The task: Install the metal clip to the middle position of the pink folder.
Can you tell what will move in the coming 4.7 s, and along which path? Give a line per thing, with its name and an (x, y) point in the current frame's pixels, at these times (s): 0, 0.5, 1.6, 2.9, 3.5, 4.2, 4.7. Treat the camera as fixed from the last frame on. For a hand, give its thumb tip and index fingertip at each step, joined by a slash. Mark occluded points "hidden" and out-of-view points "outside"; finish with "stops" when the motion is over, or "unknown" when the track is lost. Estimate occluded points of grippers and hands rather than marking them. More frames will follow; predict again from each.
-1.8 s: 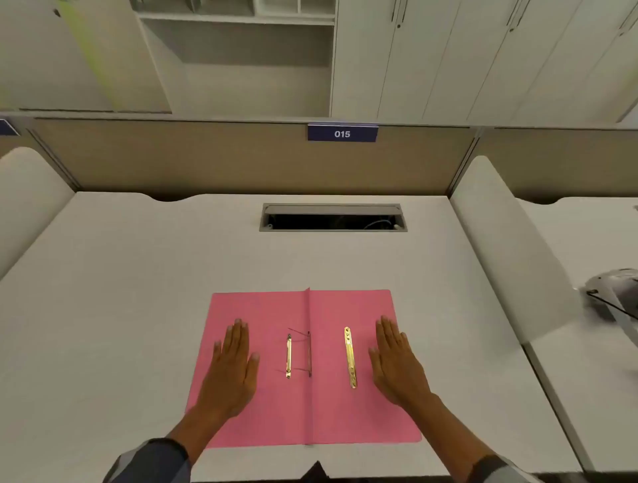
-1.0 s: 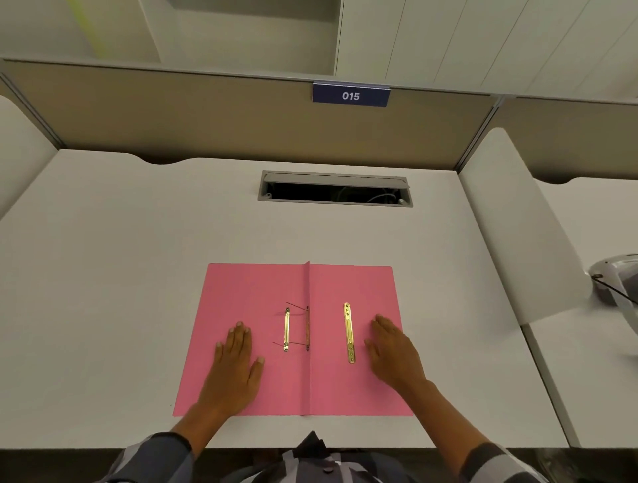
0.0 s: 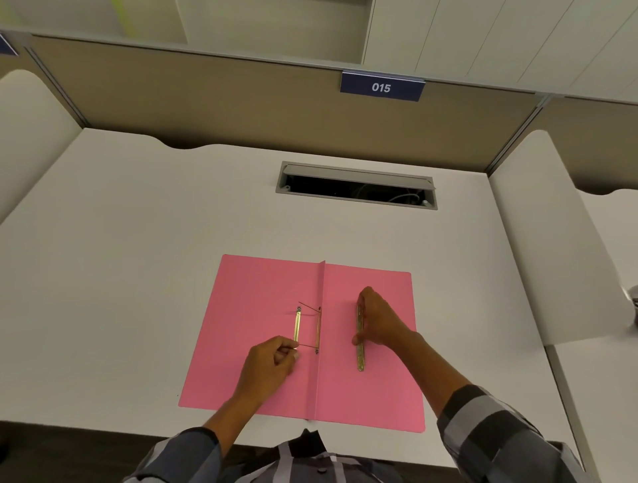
gold metal clip bar with holes: (361, 337) (329, 325) (313, 326) (311, 325) (317, 331) stops
left hand: (295, 355)/(298, 349) (304, 348)/(308, 342) (303, 350)/(308, 342) (299, 322)/(310, 308) (292, 340)/(306, 324) (320, 373)/(322, 341) (317, 370)/(322, 340)
right hand: (351, 347)/(362, 309) (327, 325)/(332, 292) (316, 323)/(315, 294) (315, 318)/(311, 290) (318, 325)/(319, 300) (315, 321)/(319, 299) (333, 306)/(331, 304)

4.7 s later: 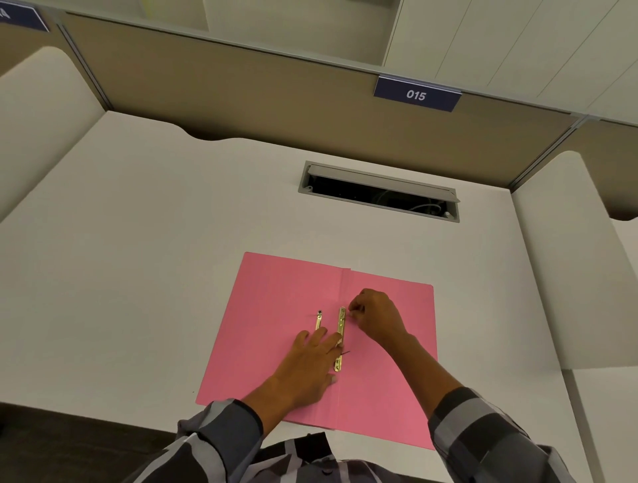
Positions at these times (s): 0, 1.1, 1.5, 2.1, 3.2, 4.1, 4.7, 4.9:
left hand: (336, 376)/(341, 346) (337, 375)/(340, 343) (335, 375)/(338, 342) (333, 379)/(340, 344) (324, 388)/(340, 342) stops
right hand: (354, 312)/(352, 310) (348, 306)/(343, 301) (345, 305)/(342, 303) (365, 337)/(351, 317) (339, 373)/(335, 382) (341, 376)/(337, 382) (338, 380)/(332, 384) (337, 381)/(332, 386)

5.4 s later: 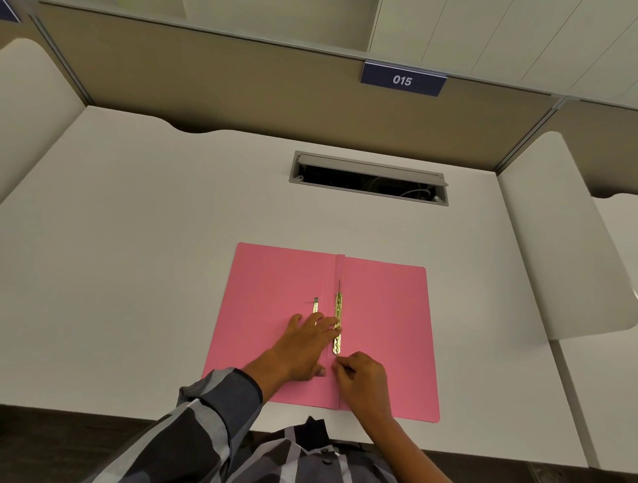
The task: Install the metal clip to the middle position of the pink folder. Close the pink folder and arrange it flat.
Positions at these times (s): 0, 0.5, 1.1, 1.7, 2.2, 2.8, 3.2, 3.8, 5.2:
pink folder: (329, 328) (329, 328) (331, 330) (329, 329) (353, 335) (393, 335) (396, 334) (389, 335) (391, 332)
left hand: (325, 371)/(338, 325) (327, 368)/(339, 326) (240, 316)/(220, 308) (231, 296)/(227, 312) (278, 274)/(292, 286) (367, 326)/(367, 327) (334, 331)/(327, 328) (340, 341)/(325, 333) (330, 348)/(338, 339)
right hand: (337, 368)/(336, 366) (341, 356)/(338, 344) (339, 356)/(337, 345) (340, 357)/(339, 346) (343, 340)/(344, 328) (433, 296)/(396, 312) (461, 320)/(425, 328) (444, 343)/(444, 345) (443, 362)/(437, 359)

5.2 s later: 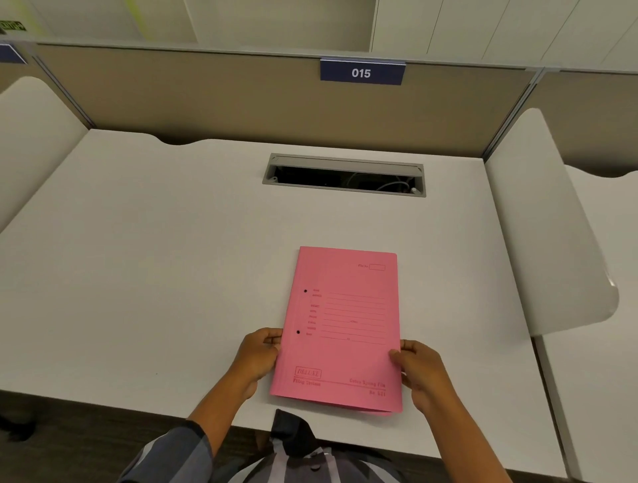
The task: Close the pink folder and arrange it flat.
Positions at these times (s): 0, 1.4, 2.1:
pink folder: (343, 326) (206, 168) (206, 170)
left hand: (280, 342)/(287, 334) (157, 176)/(162, 174) (165, 173)/(173, 175)
right hand: (396, 356)/(390, 353) (250, 199)/(232, 176) (241, 191)/(229, 175)

